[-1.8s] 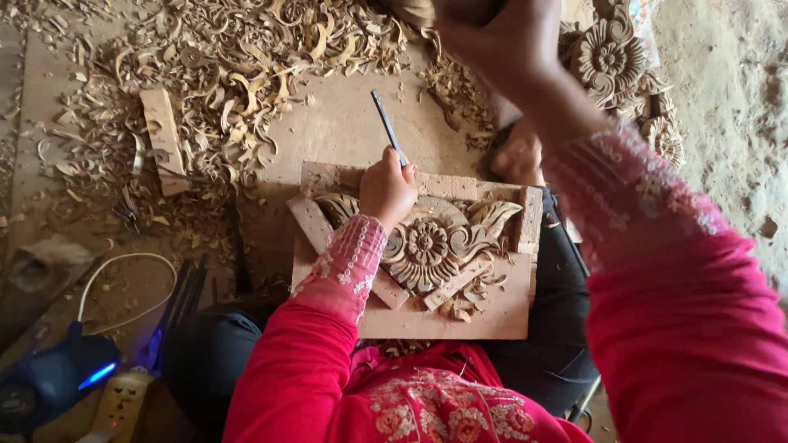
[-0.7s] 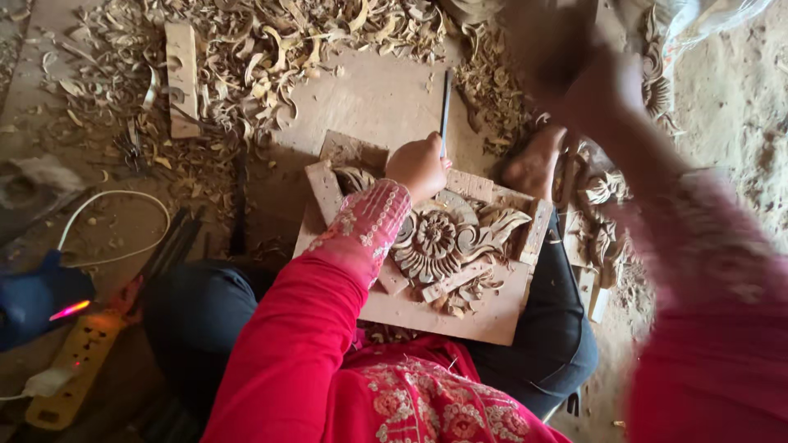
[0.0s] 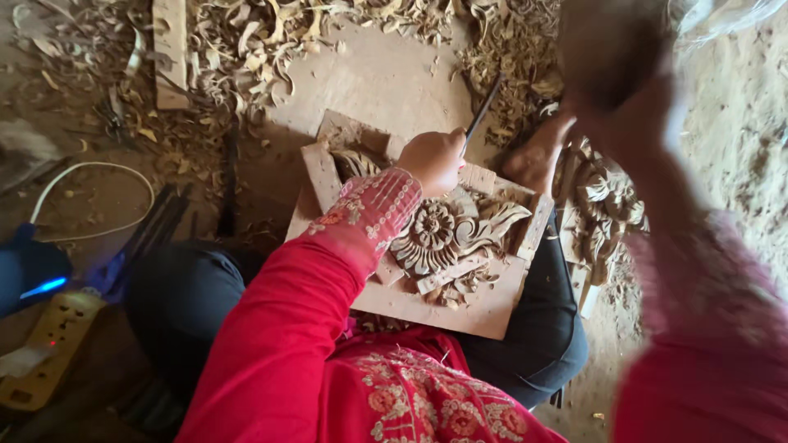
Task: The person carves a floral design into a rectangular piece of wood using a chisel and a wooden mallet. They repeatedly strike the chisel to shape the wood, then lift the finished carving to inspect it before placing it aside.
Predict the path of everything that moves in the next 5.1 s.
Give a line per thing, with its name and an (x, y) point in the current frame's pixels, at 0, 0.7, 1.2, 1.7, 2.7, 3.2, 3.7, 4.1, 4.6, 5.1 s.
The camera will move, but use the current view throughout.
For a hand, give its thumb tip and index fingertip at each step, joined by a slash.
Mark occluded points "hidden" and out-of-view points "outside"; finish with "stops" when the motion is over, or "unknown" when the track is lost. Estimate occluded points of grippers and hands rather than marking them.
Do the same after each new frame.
thin metal chisel: (479, 117) (484, 135) (501, 140) (415, 134) (369, 114) (382, 114) (395, 116) (406, 106) (438, 121) (453, 125)
wooden block mallet: (612, 49) (563, 99) (664, 83) (556, 191) (589, 118) outside (417, 10) (529, 15) (487, 67) (626, 69)
left hand: (458, 161)/(455, 148) (452, 172)/(457, 158) (446, 176)/(463, 151) (415, 180)/(415, 174) (397, 135)/(387, 134) (408, 145)/(400, 144) (415, 148)/(407, 146) (420, 152)/(409, 145) (431, 156)/(423, 151) (433, 169)/(430, 149)
right hand: (582, 99)/(669, 8) (591, 133)/(663, 73) (617, 155)/(724, 120) (534, 234)/(576, 188) (531, 181)/(584, 128) (444, 23)/outside (469, 56)/outside (488, 57)/(515, 16) (533, 83)/(568, 11) (575, 96)/(650, 42)

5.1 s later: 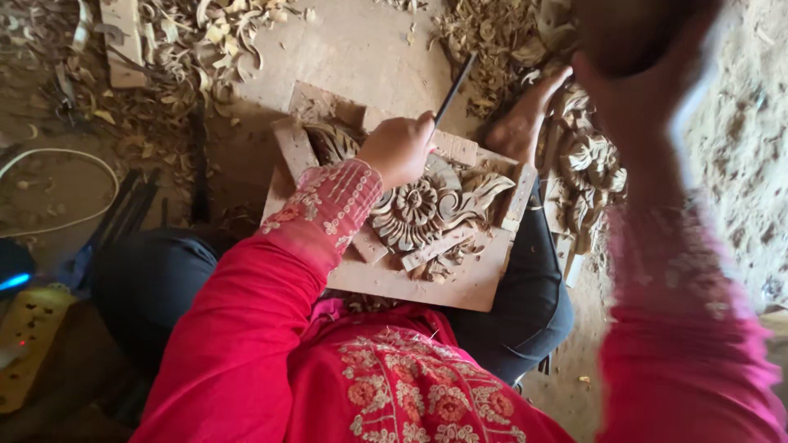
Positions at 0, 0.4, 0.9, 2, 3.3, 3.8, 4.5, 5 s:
thin metal chisel: (448, 98) (450, 98) (460, 107) (302, 123) (338, 109) (362, 101) (353, 105) (379, 96)
wooden block mallet: (634, 31) (678, 38) (542, 72) (501, 198) outside outside (552, 26) (532, 14)
left hand: (429, 146)/(424, 125) (427, 148)/(424, 131) (429, 156)/(426, 138) (344, 129)/(337, 129) (373, 132)/(363, 134) (389, 143)/(379, 142) (384, 135)/(374, 133) (393, 139)/(381, 135)
right hand: (578, 63)/outside (584, 71)/(719, 6) (548, 129)/(597, 43) (491, 249)/(540, 193) (401, 23)/outside (430, 69)/outside (515, 89)/outside (482, 51)/outside

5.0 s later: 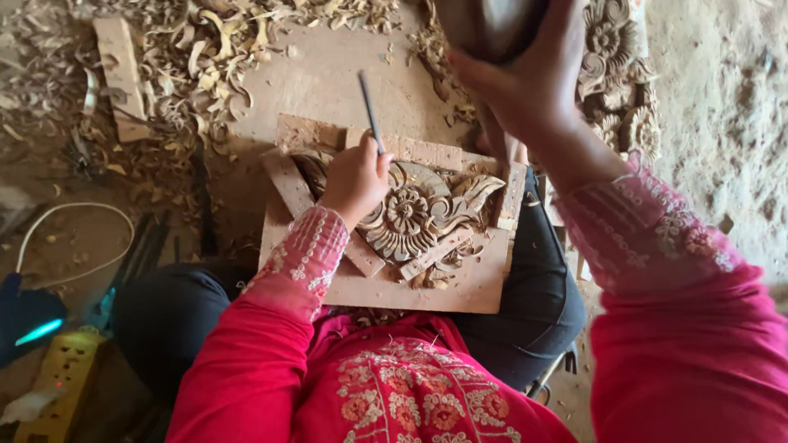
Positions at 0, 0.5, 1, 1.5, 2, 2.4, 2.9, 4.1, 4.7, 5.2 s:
thin metal chisel: (372, 118) (384, 119) (401, 121) (390, 130) (389, 165) (387, 198) (457, 115) (471, 122) stops
wooden block mallet: (490, 27) (433, 43) (545, 33) (465, 73) (516, 211) (518, 215) (519, 217) (515, 221) (650, 123) (586, 95)
left hand: (391, 155)/(380, 153) (397, 157)/(383, 149) (399, 162)/(392, 154) (393, 176)/(385, 176) (353, 179)/(353, 174) (413, 200)/(411, 196) (451, 150)/(446, 145) (450, 155)/(449, 148) (432, 160)/(439, 159) (431, 157)/(436, 154)
right hand: (451, 67)/(490, 12) (476, 74)/(495, 10) (485, 73)/outside (491, 146)/(528, 56) (515, 260)/(553, 207) (510, 268)/(556, 210) (513, 271)/(552, 213) (513, 269)/(549, 218) (582, 173)/(642, 146) (564, 142)/(623, 102)

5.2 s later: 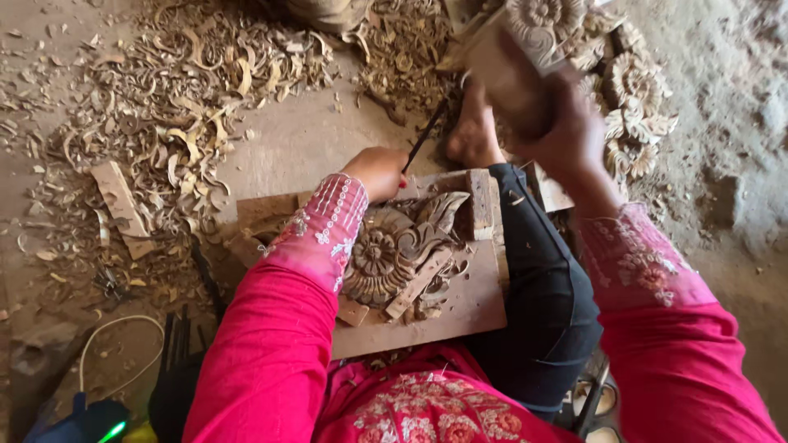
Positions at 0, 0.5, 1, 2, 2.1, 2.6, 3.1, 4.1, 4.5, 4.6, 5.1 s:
thin metal chisel: (421, 139) (421, 140) (416, 140) (388, 158) (388, 154) (398, 242) (413, 145) (447, 148) (435, 154) (434, 150) (425, 145)
wooden block mallet: (511, 76) (555, 62) (508, 59) (472, 74) (561, 50) (480, 159) (494, 206) (594, 105) (512, 124) (559, 88) (521, 82)
left hand: (396, 178)/(401, 173) (400, 183)/(399, 173) (399, 181)/(395, 169) (387, 189)/(381, 167) (385, 191)/(380, 176) (390, 241)/(397, 240) (414, 175)/(410, 172) (413, 185)/(417, 177) (410, 183)/(414, 172) (407, 183)/(407, 175) (404, 185)/(402, 171)
right hand: (506, 127)/(551, 70) (521, 116)/(547, 86) (510, 111)/(552, 53) (479, 116)/(515, 54) (510, 88)/(606, 19) (484, 218)/(513, 144) (500, 260)/(529, 194) (543, 156)/(604, 110) (524, 155)/(576, 98) (530, 137)/(585, 92) (526, 123)/(546, 98)

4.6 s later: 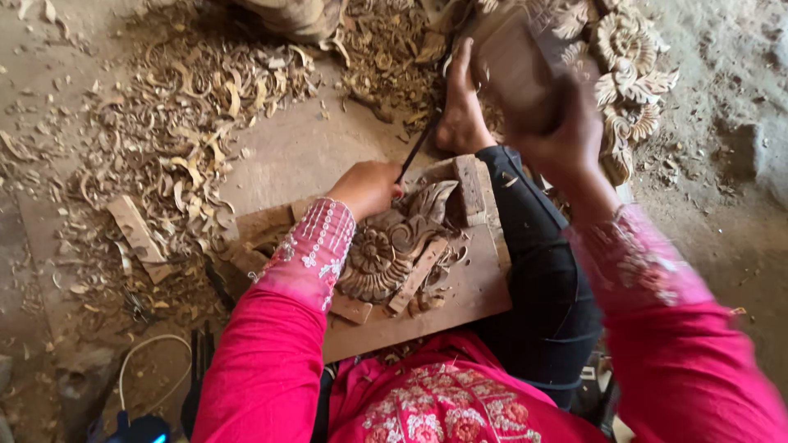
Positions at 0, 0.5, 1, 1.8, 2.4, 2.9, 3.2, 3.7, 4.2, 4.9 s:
thin metal chisel: (415, 151) (406, 147) (386, 155) (377, 160) (346, 174) (432, 158) (441, 164) (445, 157) (450, 152) (453, 160)
wooden block mallet: (520, 71) (482, 71) (489, 45) (444, 65) (493, 199) (489, 199) (488, 197) (489, 198) (511, 174) (560, 121)
left hand: (394, 189)/(393, 180) (390, 191)/(387, 177) (387, 193)/(380, 185) (381, 193)/(371, 190) (380, 193)/(380, 192) (414, 185)/(418, 177) (415, 179)/(424, 172) (413, 180)/(424, 170) (416, 183)/(430, 174) (419, 192)/(421, 183)
right hand: (500, 127)/(547, 72) (495, 113)/(511, 83) (467, 102)/(511, 25) (451, 138)/(482, 64) (501, 253)/(529, 183) (500, 253)/(521, 186) (500, 251)/(520, 187) (499, 251)/(521, 188) (509, 227)/(544, 173) (555, 171)/(608, 117)

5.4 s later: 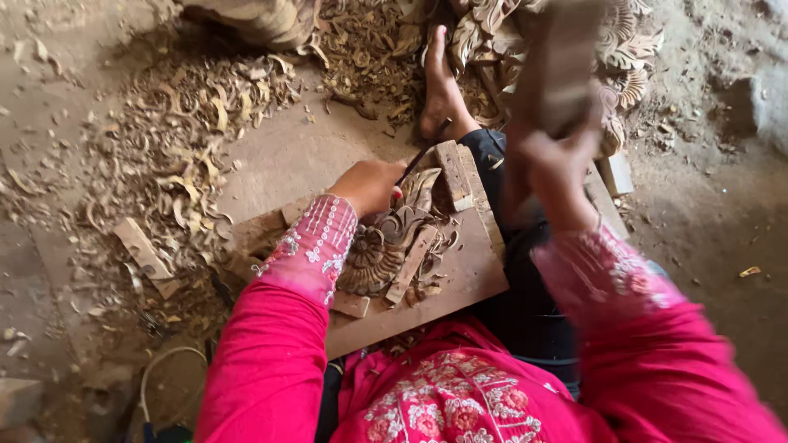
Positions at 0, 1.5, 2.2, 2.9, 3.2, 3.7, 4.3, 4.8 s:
thin metal chisel: (419, 156) (385, 162) (371, 160) (382, 246) (390, 251) (309, 179) (342, 161) (346, 154)
wooden block mallet: (560, 68) (447, 67) (437, 49) (476, 173) (473, 172) (476, 173) (452, 50) (335, 95)
left hand: (391, 193)/(396, 180) (384, 194)/(378, 185) (374, 200)/(368, 185) (402, 265)/(402, 258) (402, 278)/(401, 282) (332, 187)/(328, 186) (352, 182)/(348, 182) (361, 184)/(349, 179)
right hand: (504, 139)/(565, 73) (469, 113)/(499, 51) (443, 123)/(483, 31) (490, 221)/(510, 149) (487, 221)/(505, 149) (493, 226)/(508, 152) (442, 126)/(493, 47) (388, 107)/(369, 24)

